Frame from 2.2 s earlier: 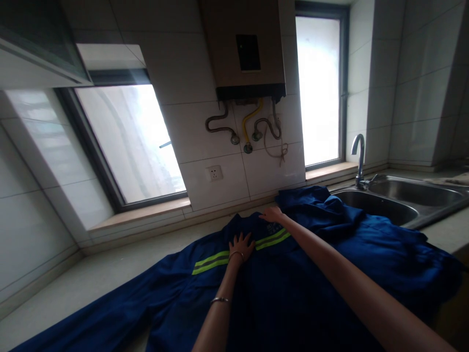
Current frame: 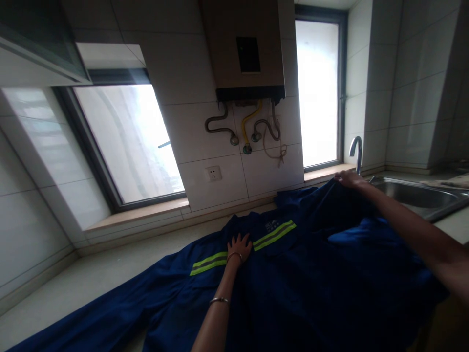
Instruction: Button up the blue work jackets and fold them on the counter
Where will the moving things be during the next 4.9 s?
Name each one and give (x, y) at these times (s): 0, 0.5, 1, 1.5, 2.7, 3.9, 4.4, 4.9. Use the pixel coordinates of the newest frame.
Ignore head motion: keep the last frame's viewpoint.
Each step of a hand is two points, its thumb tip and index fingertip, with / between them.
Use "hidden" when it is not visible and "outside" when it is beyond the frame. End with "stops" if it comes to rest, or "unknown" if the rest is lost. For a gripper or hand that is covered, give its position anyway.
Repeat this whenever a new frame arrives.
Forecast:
blue work jacket with reflective stripes: (249, 291) (248, 291) (242, 293) (243, 293) (244, 294) (251, 311) (254, 315) (256, 322)

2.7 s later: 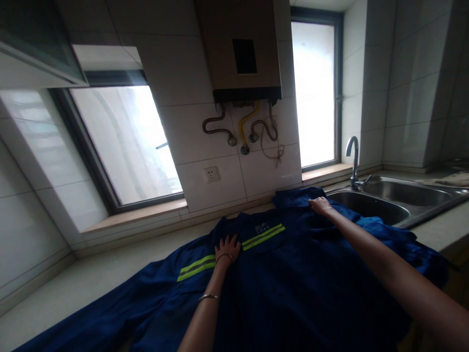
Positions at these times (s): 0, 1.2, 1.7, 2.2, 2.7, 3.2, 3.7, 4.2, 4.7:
blue work jacket with reflective stripes: (242, 293) (248, 310) (251, 314) (252, 320) (248, 304) (250, 283) (248, 275) stops

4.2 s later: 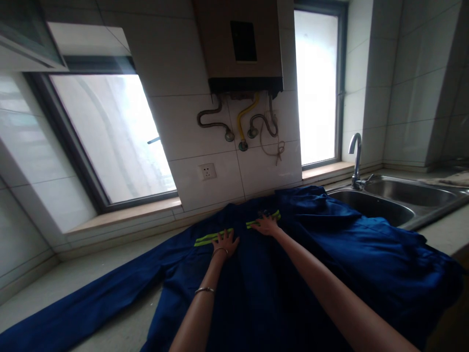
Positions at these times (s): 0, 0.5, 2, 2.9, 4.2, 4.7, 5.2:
blue work jacket with reflective stripes: (245, 278) (244, 278) (247, 284) (257, 305) hidden (257, 309) (263, 308)
right hand: (253, 225)/(257, 220) (254, 205)/(252, 198) (244, 243)/(246, 232) outside unknown

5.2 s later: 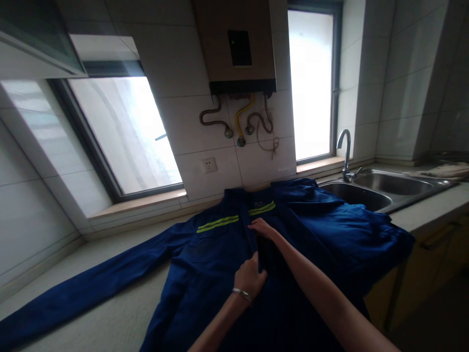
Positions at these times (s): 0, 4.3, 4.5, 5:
blue work jacket with reflective stripes: (253, 266) (258, 286) stops
left hand: (263, 270)/(259, 254) (268, 351)/(288, 326) (257, 351)/(285, 320) (267, 334)/(279, 326)
right hand: (248, 227)/(250, 230) outside/(322, 310) (320, 346)/(321, 300) (319, 331)/(316, 329)

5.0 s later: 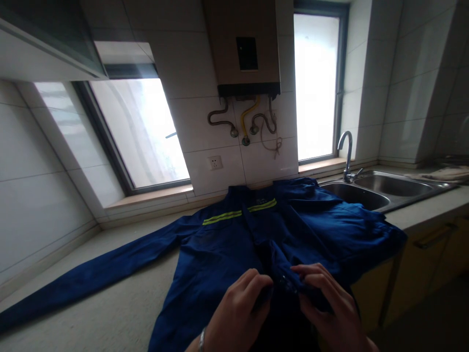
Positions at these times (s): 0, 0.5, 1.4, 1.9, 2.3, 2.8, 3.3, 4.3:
left hand: (264, 295)/(274, 289) (271, 292)/(280, 279) (273, 294)/(282, 292) (266, 289)/(266, 274) (257, 280)/(270, 273) (256, 303)/(273, 288) (260, 310)/(275, 293) (271, 316)/(283, 306)
right hand: (306, 294)/(303, 291) (297, 298)/(284, 289) (298, 306)/(287, 299) (305, 287)/(298, 280) (302, 299)/(292, 292) (303, 307)/(288, 299) (303, 310)/(286, 303) (298, 311)/(284, 313)

